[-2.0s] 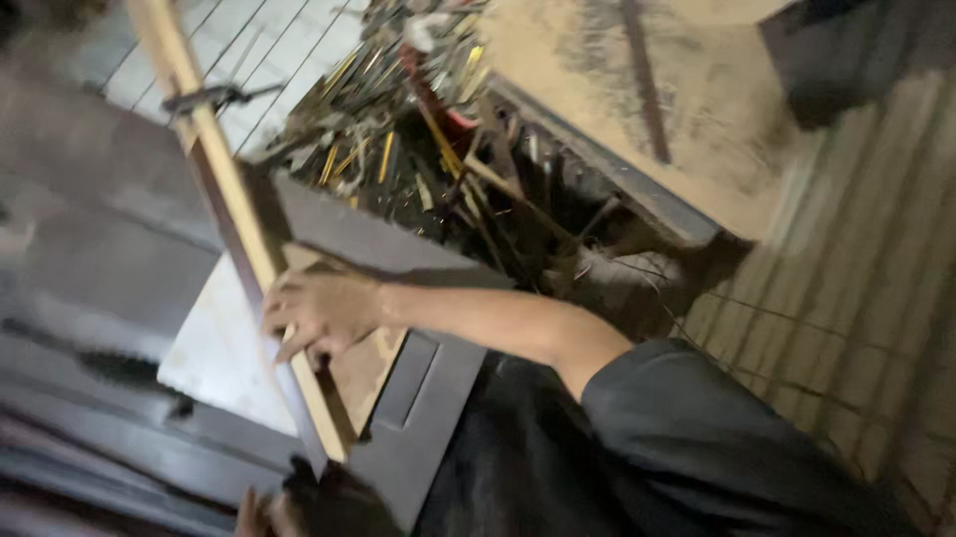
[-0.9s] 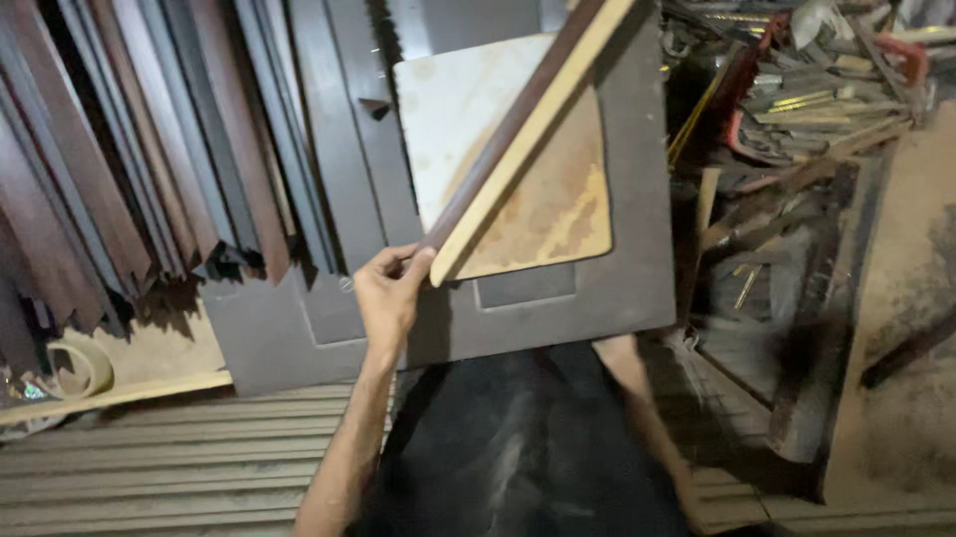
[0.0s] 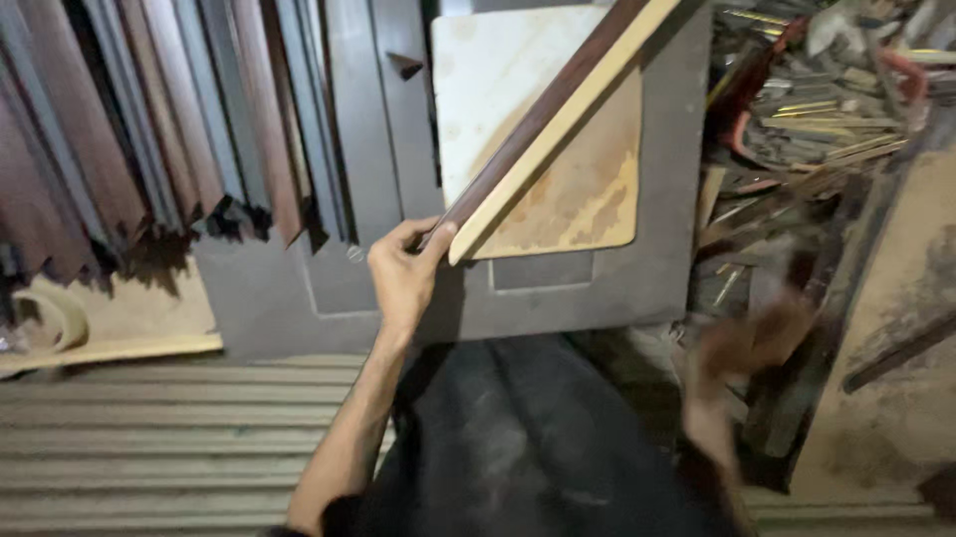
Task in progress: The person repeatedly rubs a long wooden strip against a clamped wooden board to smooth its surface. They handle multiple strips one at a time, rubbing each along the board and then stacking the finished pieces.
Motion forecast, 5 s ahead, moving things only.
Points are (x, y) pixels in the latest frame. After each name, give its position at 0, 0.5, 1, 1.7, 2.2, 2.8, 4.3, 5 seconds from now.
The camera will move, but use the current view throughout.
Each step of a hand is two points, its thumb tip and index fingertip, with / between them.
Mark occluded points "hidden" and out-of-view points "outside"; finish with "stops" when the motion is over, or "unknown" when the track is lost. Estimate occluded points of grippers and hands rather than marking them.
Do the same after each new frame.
wooden jig board with diagonal fence: (538, 134) (531, 60) (533, 36) (537, 116) (537, 116) (530, 87) (527, 115) (538, 124)
dark brown wooden strip: (535, 119) (512, 57) (532, 15) (585, 284) (566, 303) stops
dark brown wooden strip: hidden hidden hidden (195, 103) (517, 114) (518, 95) (554, 290) (554, 290)
dark brown wooden strip: hidden hidden hidden hidden hidden hidden (519, 81) (535, 114)
left hand: (447, 229)/(440, 221) (327, 222)/(325, 216) (326, 139)/(269, 104) (262, 206)/(235, 200) (416, 239)/(405, 225) (366, 184)/(361, 178) (438, 232)/(423, 217) (436, 209)/(433, 203)
right hand: (714, 286)/(768, 253) (508, 93)/(480, 74) (515, 75)/(500, 61) (488, 312)/(472, 300) (510, 111)/(515, 104) (509, 128)/(490, 91) (502, 134)/(496, 122) (529, 145)/(499, 133)

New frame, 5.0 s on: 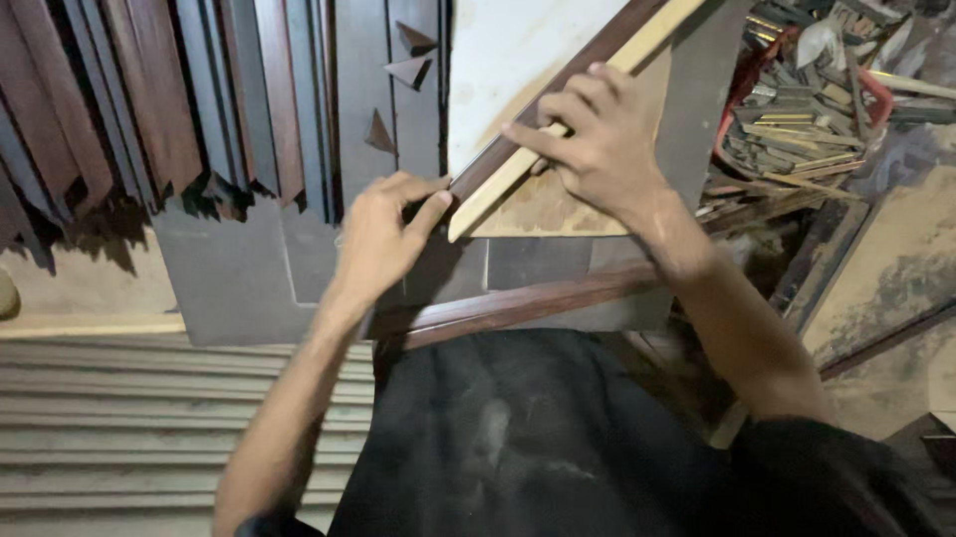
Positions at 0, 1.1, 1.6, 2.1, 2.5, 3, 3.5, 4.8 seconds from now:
wooden jig board with diagonal fence: (556, 119) (556, 109) (556, 109) (556, 109) (556, 109) (556, 109) (556, 109) outside
dark brown wooden strip: (545, 101) (593, 77) (536, 269) stops
dark brown wooden strip: hidden outside (567, 117) (560, 83) (564, 79) (555, 91) (558, 86) outside
left hand: (439, 199)/(435, 191) (227, 108)/(211, 102) (428, 227)/(415, 206) (442, 208)/(433, 186) (433, 216)/(422, 198) (440, 212)/(431, 194) (439, 200)/(439, 184) (227, 106)/(209, 99)
right hand: (541, 139)/(513, 123) (527, 161)/(526, 139) (480, 178)/(489, 170) (530, 124)/(528, 84) (600, 72)/(603, 10) (611, 59)/outside (600, 63)/(590, 17) (548, 30)/outside

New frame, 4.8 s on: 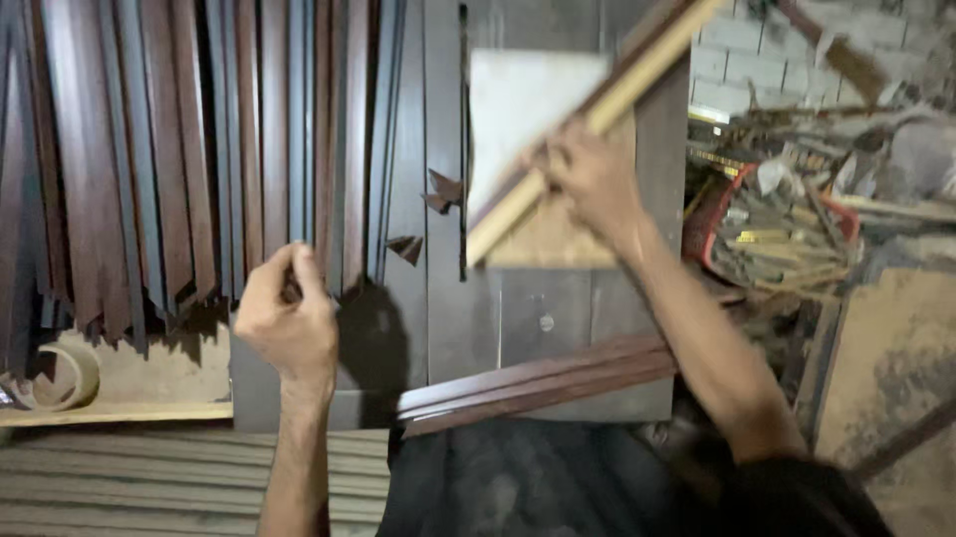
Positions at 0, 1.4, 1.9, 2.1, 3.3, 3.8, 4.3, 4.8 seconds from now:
wooden jig board with diagonal fence: (550, 158) (550, 249) (550, 249) (550, 249) (550, 249) (545, 250) (547, 186) (548, 234)
dark brown wooden strip: (575, 119) (532, 375) (519, 378) (519, 378) hidden hidden hidden hidden
dark brown wooden strip: hidden (82, 179) (252, 260) (251, 226) (548, 227) (561, 221) (564, 157) (556, 355)
left hand: (313, 239)/(300, 234) (94, 286)/(66, 293) (161, 292)/(119, 279) (166, 235)/(126, 221) (433, 327)/(425, 319) (466, 315)/(448, 320) (372, 207)/(343, 178) (301, 256)/(257, 246)
right hand: (542, 183)/(524, 163) (555, 360)/(555, 342) (556, 362)/(555, 343) (557, 361)/(556, 343) (551, 210)/(546, 205) (536, 282)/(526, 246) (536, 204)/(518, 186) (498, 367)/(469, 363)

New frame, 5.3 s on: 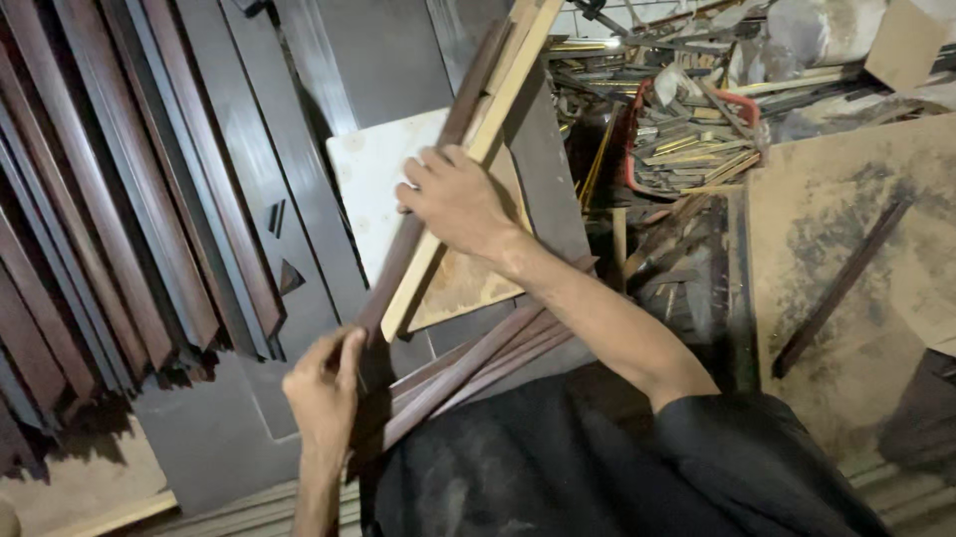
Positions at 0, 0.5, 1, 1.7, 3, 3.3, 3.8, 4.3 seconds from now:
wooden jig board with diagonal fence: (433, 216) (426, 209) (427, 202) (436, 207) (430, 194) (433, 202) stops
dark brown wooden strip: (426, 194) (438, 186) (443, 175) (484, 340) hidden hidden hidden hidden
dark brown wooden strip: hidden hidden (205, 178) (466, 201) (452, 143) (455, 281) (479, 325) hidden
dark brown wooden strip: hidden hidden hidden hidden (219, 172) (112, 187) (428, 164) (451, 184)
left hand: (360, 332)/(346, 324) (360, 301)/(348, 310) (246, 251)/(208, 260) (348, 327)/(330, 314) (242, 261)/(223, 262) (179, 289)/(134, 306) (364, 321)/(350, 311) (379, 291)/(371, 293)
right hand: (411, 211)/(411, 205) (414, 248)/(393, 241) (421, 239)/(406, 205) (399, 305)/(394, 288) (420, 221)/(406, 192) (430, 289)/(422, 292) (410, 206)/(413, 200) (445, 246)/(422, 204)

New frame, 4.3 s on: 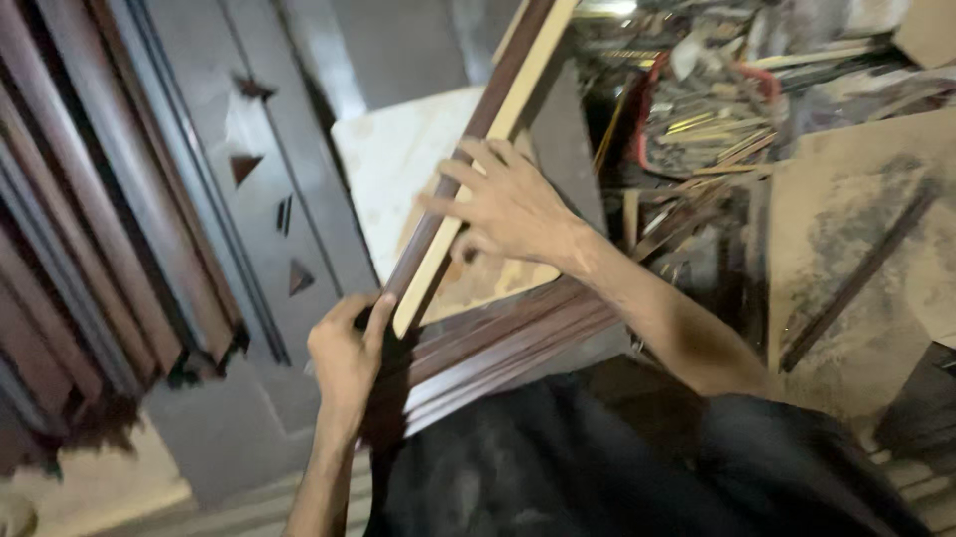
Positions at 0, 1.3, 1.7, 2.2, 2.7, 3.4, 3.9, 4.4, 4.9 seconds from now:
dark brown wooden strip: (459, 172) (482, 333) (485, 342) (485, 342) (485, 342) hidden hidden hidden hidden
dark brown wooden strip: hidden (102, 194) (443, 175) (459, 180) (458, 129) (490, 345) hidden hidden hidden
dark brown wooden strip: hidden hidden hidden hidden (171, 178) (171, 152) (139, 133) (443, 186) (465, 168)
left hand: (389, 293)/(380, 293) (204, 309)/(164, 314) (371, 327)/(358, 314) (393, 299)/(384, 300) (243, 286)/(202, 272) (269, 271)/(225, 281) (189, 309)/(194, 310) (379, 314)/(365, 310) (400, 294)/(385, 298)
right hand: (456, 245)/(433, 201) (444, 359)/(428, 341) (436, 196)/(424, 193) (459, 241)/(418, 226) (433, 204)/(404, 187) (446, 399)/(430, 382) (460, 360)/(449, 332) (424, 202)/(432, 192) (457, 255)/(434, 210)

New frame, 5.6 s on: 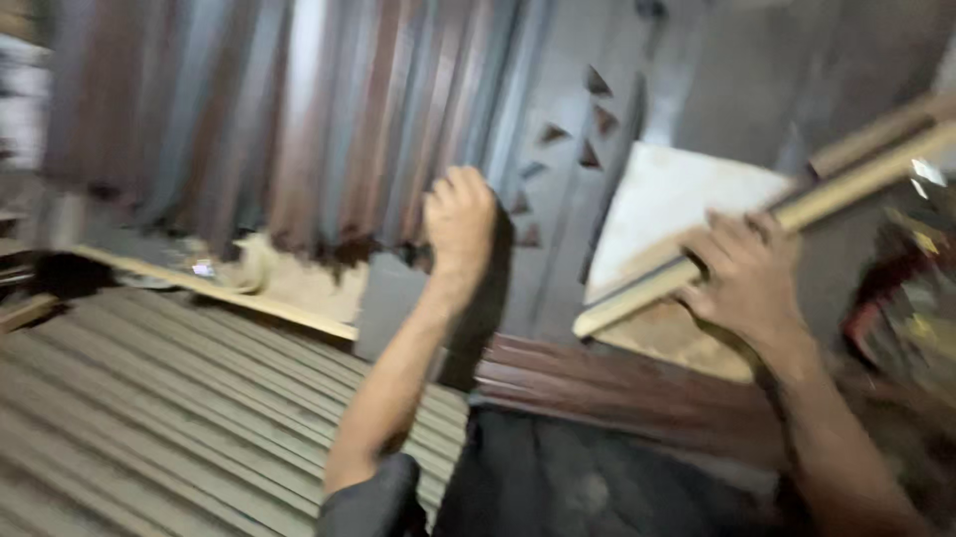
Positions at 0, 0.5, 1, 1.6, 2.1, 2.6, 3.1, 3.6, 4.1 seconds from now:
wooden jig board with diagonal fence: (687, 261) (698, 264) (698, 264) (698, 264) (698, 264) (697, 243) (704, 240) (688, 234) (688, 234)
dark brown wooden strip: (747, 224) (651, 387) (619, 386) hidden hidden hidden hidden hidden hidden
dark brown wooden strip: hidden (500, 117) (520, 116) (695, 255) (701, 238) (711, 229) (717, 224) (683, 362) hidden
bundle of dark wooden strips: hidden hidden hidden hidden hidden hidden hidden (655, 394) (622, 441)
left hand: (470, 190)/(463, 185) (483, 197)/(480, 192) (437, 201)/(427, 203) (569, 319)/(551, 300) (567, 307)/(562, 293) (533, 290)/(525, 293) (505, 295)/(505, 279) (615, 386)/(610, 314) (555, 449)/(580, 383)
right hand: (683, 281)/(679, 252) (605, 393)/(596, 370) (629, 381)/(632, 356) (625, 270)/(646, 262) (704, 231)/(713, 230) (645, 271)/(626, 246) (682, 242)/(683, 230) (589, 400)/(588, 393) (668, 450)/(668, 435)

